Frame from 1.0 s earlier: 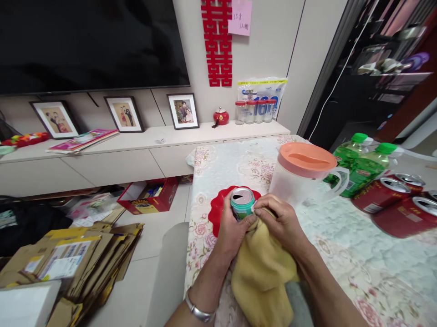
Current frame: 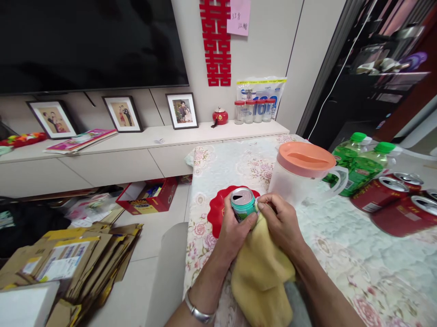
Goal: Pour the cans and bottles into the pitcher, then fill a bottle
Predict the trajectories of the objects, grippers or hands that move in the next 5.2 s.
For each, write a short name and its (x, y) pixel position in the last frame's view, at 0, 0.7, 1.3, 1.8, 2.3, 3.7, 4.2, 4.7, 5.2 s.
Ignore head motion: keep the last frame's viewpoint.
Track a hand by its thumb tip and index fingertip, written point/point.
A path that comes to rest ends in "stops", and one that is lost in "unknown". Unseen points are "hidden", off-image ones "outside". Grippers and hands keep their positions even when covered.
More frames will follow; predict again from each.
left hand: (257, 212)/(244, 196) (255, 210)/(240, 193) (254, 209)/(238, 194) (258, 212)/(243, 193) (248, 206)/(235, 189) (253, 209)/(239, 194) (247, 205)/(236, 194) stops
right hand: (261, 202)/(259, 206) (257, 208)/(256, 210) (259, 206)/(259, 210) (259, 205)/(258, 205) (255, 212)/(255, 215) (255, 208)/(256, 210) (255, 210)/(256, 213) (253, 218)/(252, 220) (258, 208)/(258, 212)

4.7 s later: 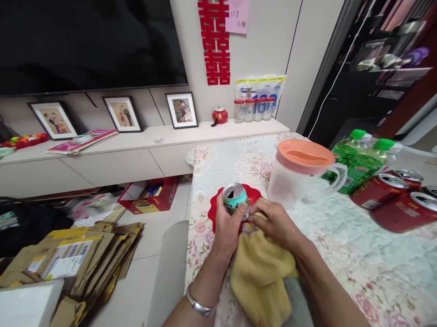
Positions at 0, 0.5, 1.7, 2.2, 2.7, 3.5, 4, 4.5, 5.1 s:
green drink can: (236, 202) (237, 201) (241, 203) (237, 202) (234, 200) (244, 200) (283, 208) (401, 252) outside
yellow cloth: (262, 272) (261, 271) (261, 265) (261, 270) (261, 263) (265, 268) (265, 268) (267, 251) (270, 249)
left hand: (246, 202)/(233, 193) (245, 202)/(234, 192) (253, 206)/(242, 193) (246, 202)/(232, 192) (248, 203)/(227, 190) (255, 205)/(229, 190) (262, 212)/(238, 191) (263, 213)/(250, 196) (269, 219)/(264, 206)
right hand: (253, 215)/(252, 218) (257, 206)/(257, 209) (255, 203)/(256, 202) (253, 210)/(254, 212) (258, 200)/(256, 197) (239, 204)/(256, 173) (272, 213)/(292, 176) (381, 247)/(413, 224) outside

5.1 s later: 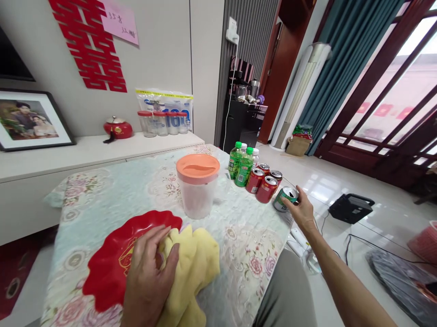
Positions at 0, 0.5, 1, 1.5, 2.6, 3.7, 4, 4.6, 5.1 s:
yellow cloth: (190, 271) (191, 268) (195, 271) (188, 305) (211, 286) (201, 289) (190, 298) (172, 316) (172, 316)
left hand: (174, 243)/(170, 229) (178, 245)/(176, 233) (185, 252)/(190, 237) (198, 264)/(208, 261) (211, 275)/(211, 254) (205, 303)/(216, 271) outside/(202, 284) (164, 254)/(170, 249) (145, 272)/(148, 228)
right hand: (282, 196)/(295, 186) (279, 196)/(289, 184) (291, 205)/(303, 196) (275, 233)/(276, 219) (224, 236)/(227, 239) (210, 223)/(212, 221) (210, 226)/(212, 223) (200, 237)/(200, 238) (195, 245)/(189, 221)

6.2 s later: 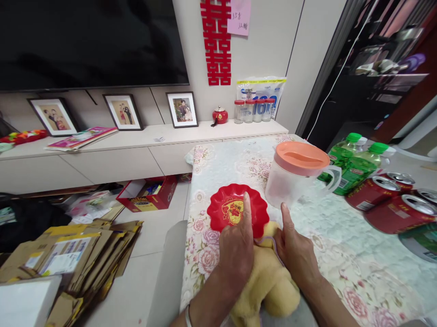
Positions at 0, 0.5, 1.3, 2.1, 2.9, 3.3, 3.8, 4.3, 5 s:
orange pitcher lid: (302, 157) (302, 157) (302, 157) (308, 165) (306, 168) (307, 168) (306, 168) (310, 170) (312, 171)
right hand: (283, 231)/(284, 205) (282, 230)/(283, 205) (321, 206)/(325, 202) (332, 194)/(319, 186) (328, 194)/(317, 191) stops

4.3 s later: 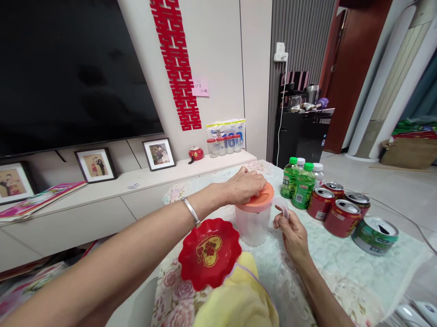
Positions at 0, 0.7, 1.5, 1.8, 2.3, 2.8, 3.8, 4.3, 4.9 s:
yellow cloth: (238, 298) (238, 298) (238, 298) (238, 298) (238, 298) (238, 298) (238, 298) (238, 298) (225, 317)
orange pitcher lid: (257, 195) (256, 196) (240, 172) (218, 183) (187, 213) (183, 230) (178, 234) stops
left hand: (253, 191)/(255, 195) (247, 193)/(257, 196) (242, 167)/(246, 165) (218, 179)/(222, 179) (194, 212)/(193, 205) (189, 225)/(188, 217) unknown
right hand: (279, 215)/(275, 211) (280, 216)/(275, 210) (282, 215)/(277, 209) (282, 216)/(278, 209) (281, 216)/(280, 208) (281, 216)/(281, 208) (275, 224)/(278, 214) (274, 228)/(279, 216) (261, 277)/(256, 266)

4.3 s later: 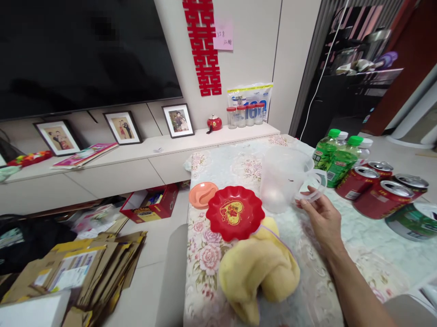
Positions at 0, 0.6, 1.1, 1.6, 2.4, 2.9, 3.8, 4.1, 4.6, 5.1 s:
green drink can: (414, 221) (414, 221) (414, 221) (414, 221) (415, 226) (404, 221) (377, 211) (371, 170) (322, 141) (318, 142)
yellow cloth: (259, 270) (259, 257) (269, 269) (249, 253) (258, 252) stops
right hand: (301, 200)/(306, 191) (285, 239)/(278, 230) (289, 238)/(281, 238) outside (395, 225)/outside unknown

